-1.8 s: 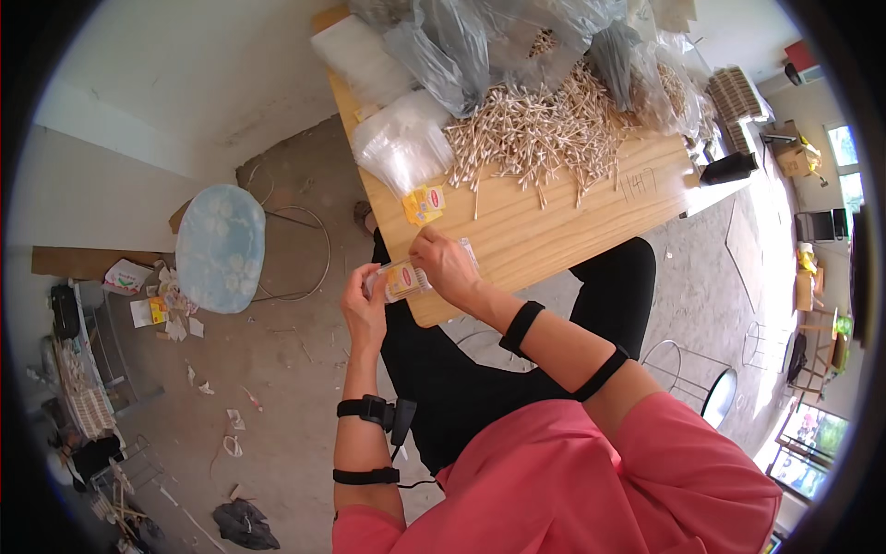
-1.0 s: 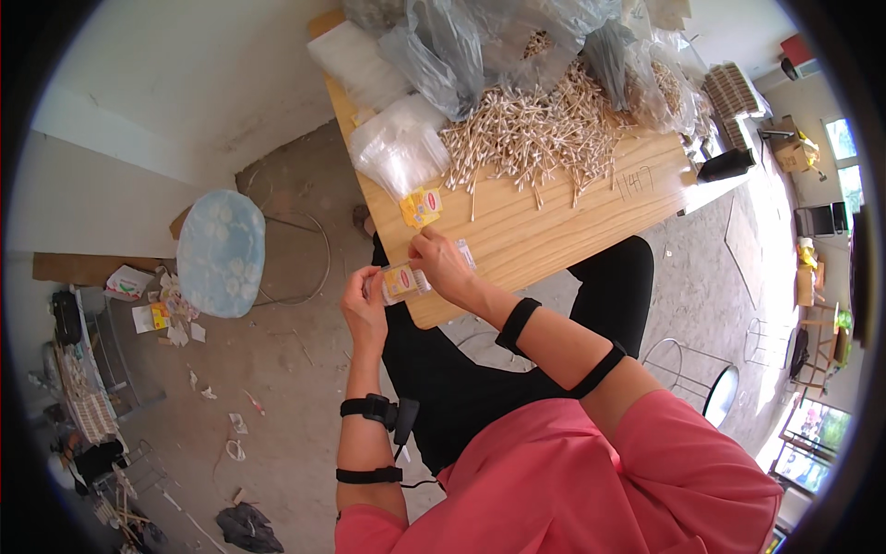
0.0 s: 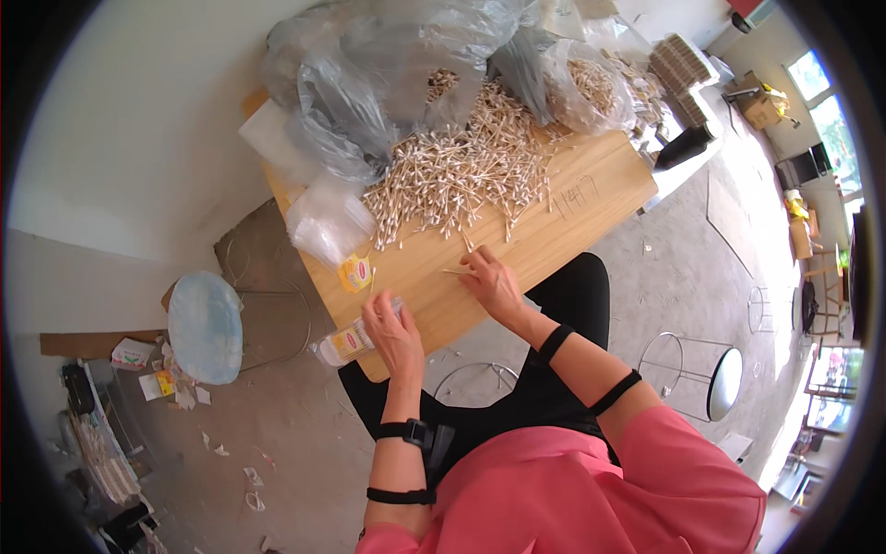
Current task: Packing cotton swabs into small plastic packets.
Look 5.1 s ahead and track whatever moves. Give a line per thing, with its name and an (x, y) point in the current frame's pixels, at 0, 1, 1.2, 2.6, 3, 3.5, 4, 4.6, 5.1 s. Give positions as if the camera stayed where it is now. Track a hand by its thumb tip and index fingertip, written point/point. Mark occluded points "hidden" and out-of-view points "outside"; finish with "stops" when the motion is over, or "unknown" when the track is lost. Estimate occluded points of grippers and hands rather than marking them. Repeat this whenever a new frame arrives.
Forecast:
left hand: (406, 305)/(392, 289) (445, 316)/(442, 313) (447, 314)/(444, 309) (457, 319)/(455, 298) (456, 317)/(455, 298) (455, 317)/(454, 298) (454, 318)/(450, 290) unknown
right hand: (462, 275)/(465, 267) (470, 273)/(472, 272) (479, 263)/(479, 260) (458, 261)/(458, 256) (453, 263)/(456, 253) (459, 259)/(463, 254) (433, 251)/(439, 249) (440, 272)/(442, 264) (449, 275)/(450, 271)

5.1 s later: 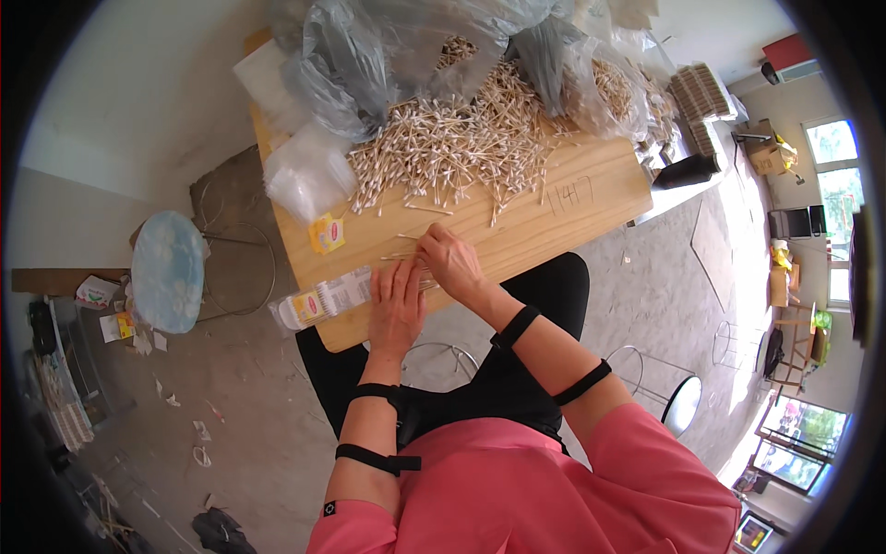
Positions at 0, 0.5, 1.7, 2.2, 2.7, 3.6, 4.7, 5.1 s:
small bunch of cotton swabs: (426, 278) (430, 277) (427, 275) (425, 273) (424, 275) (403, 272) stops
left hand: (418, 296)/(417, 265) (420, 298)/(417, 265) (418, 296)/(414, 262) (419, 296)/(411, 258) (421, 296)/(410, 257) (402, 265)/(367, 239) (398, 273)/(389, 245) (397, 273)/(388, 244)
right hand: (420, 252)/(422, 247) (428, 238)/(430, 231) (429, 229)/(438, 224) (422, 245)/(424, 240) (429, 237)/(433, 232) (429, 256)/(420, 238) (440, 289)/(438, 280) (441, 286)/(437, 278)

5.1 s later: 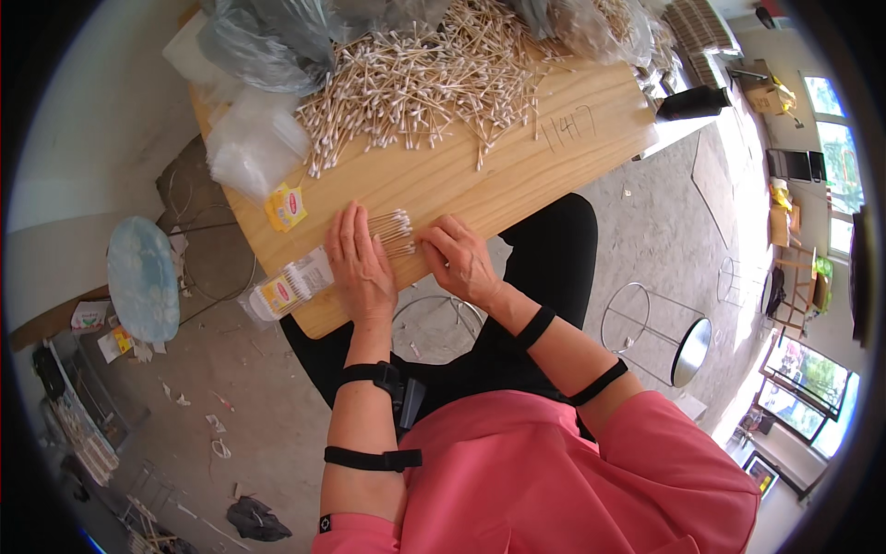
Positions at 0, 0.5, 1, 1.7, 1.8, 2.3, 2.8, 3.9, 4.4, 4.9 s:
small bunch of cotton swabs: (386, 234) (387, 235) (388, 234) (388, 234) (387, 237) (373, 240) (342, 256) hidden hidden hidden
right hand: (427, 244)/(422, 236) (426, 243)/(420, 231) (425, 238)/(418, 223) (428, 230)/(422, 219) (431, 231)/(423, 217) (397, 213)/(386, 193) (357, 225)/(339, 210) (364, 263)/(344, 229) (362, 262)/(339, 229) (342, 275)/(319, 239)

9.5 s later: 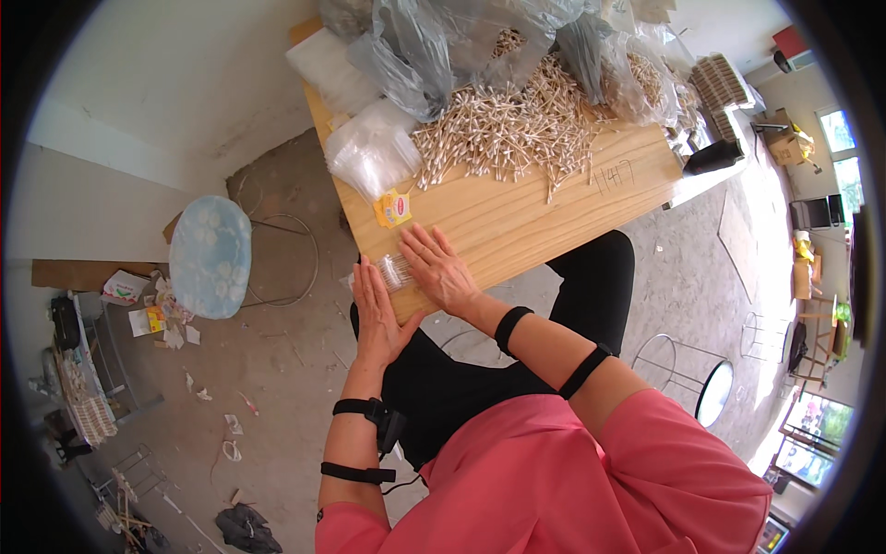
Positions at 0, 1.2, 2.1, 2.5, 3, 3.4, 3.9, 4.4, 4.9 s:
right hand: (416, 272)/(402, 242) (416, 294)/(405, 257) (421, 285)/(403, 257) (423, 287)/(402, 260) (415, 290)/(399, 259) (418, 285)/(401, 257) (419, 284)/(399, 256) (412, 285)/(398, 254) (408, 282)/(395, 252)

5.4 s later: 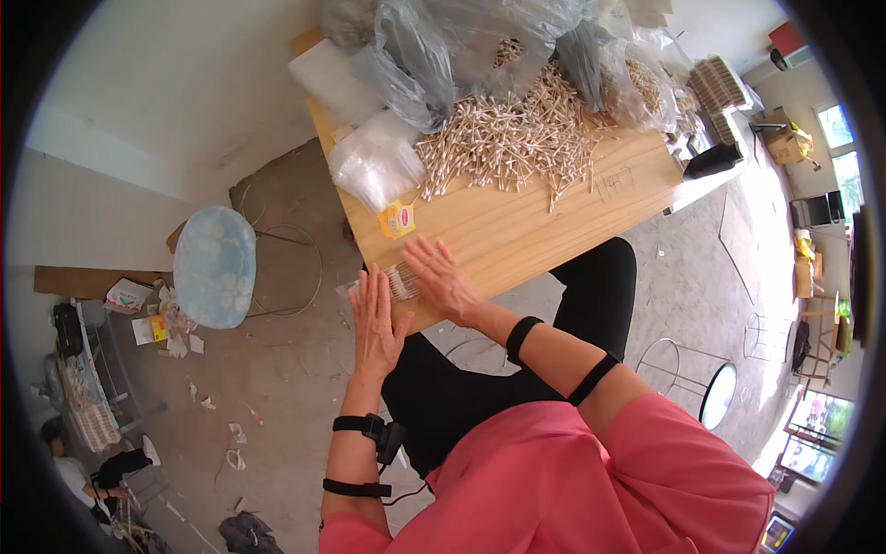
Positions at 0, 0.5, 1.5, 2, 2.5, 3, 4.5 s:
left hand: (407, 313)/(381, 271) (420, 308)/(389, 263) (437, 308)/(410, 263) (468, 314)/(438, 264) (462, 318)/(438, 266) (461, 320)/(437, 267) (443, 256)/(417, 232)
right hand: (420, 280)/(406, 251) (441, 276)/(420, 252) (456, 274)/(439, 245) (466, 284)/(453, 250) (470, 290)/(458, 260) (466, 299)/(456, 261) (467, 241)/(457, 218)

